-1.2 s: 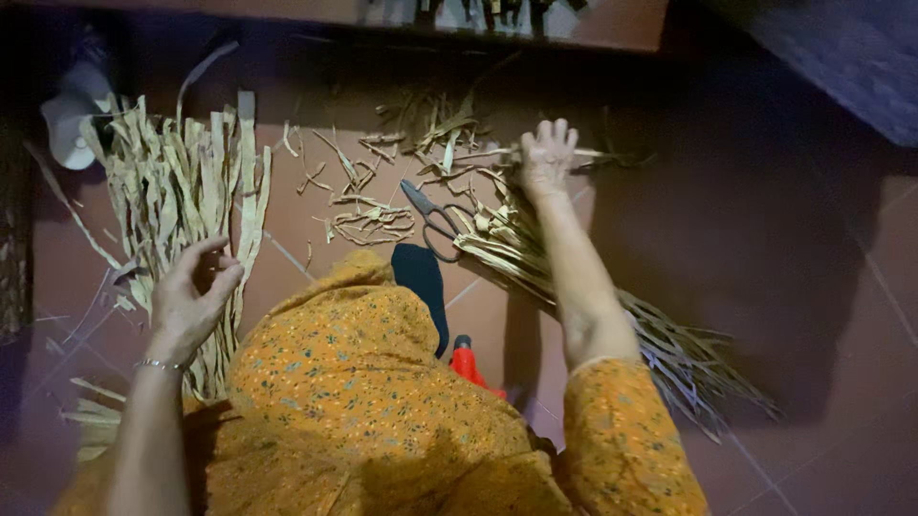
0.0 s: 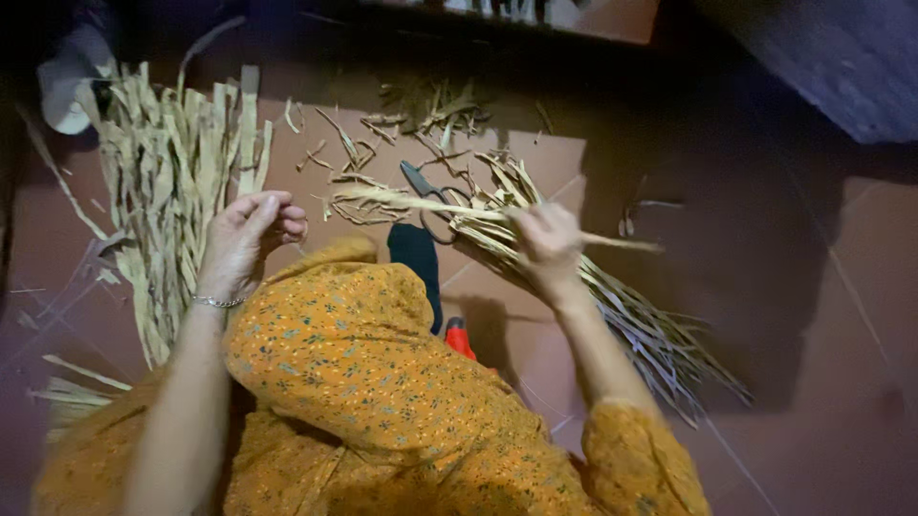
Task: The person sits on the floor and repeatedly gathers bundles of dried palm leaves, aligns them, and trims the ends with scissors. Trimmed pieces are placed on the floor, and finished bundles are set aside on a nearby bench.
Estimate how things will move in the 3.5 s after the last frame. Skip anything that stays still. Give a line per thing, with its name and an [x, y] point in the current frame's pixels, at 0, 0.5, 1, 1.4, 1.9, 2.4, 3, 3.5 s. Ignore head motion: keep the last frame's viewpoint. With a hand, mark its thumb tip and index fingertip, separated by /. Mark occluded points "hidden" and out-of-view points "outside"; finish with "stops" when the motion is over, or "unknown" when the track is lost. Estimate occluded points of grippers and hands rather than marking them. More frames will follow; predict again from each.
small bunch of dried palm leaves: hidden hidden hidden hidden [200, 160] [249, 148] [242, 154] [218, 131]
left hand: [271, 202]/[284, 200] [261, 217]/[270, 214] [187, 230]/[189, 233] [235, 229]/[153, 213] [234, 196]/[234, 195] [274, 220]/[290, 229] [279, 229]/[274, 207] [242, 188]/[254, 181]
right hand: [516, 219]/[510, 217] [588, 291]/[592, 279] [508, 146]/[505, 141] [207, 117]/[203, 101] [273, 165]/[283, 151] [243, 139]/[241, 149] [222, 101]/[217, 102] [220, 126]/[215, 125]

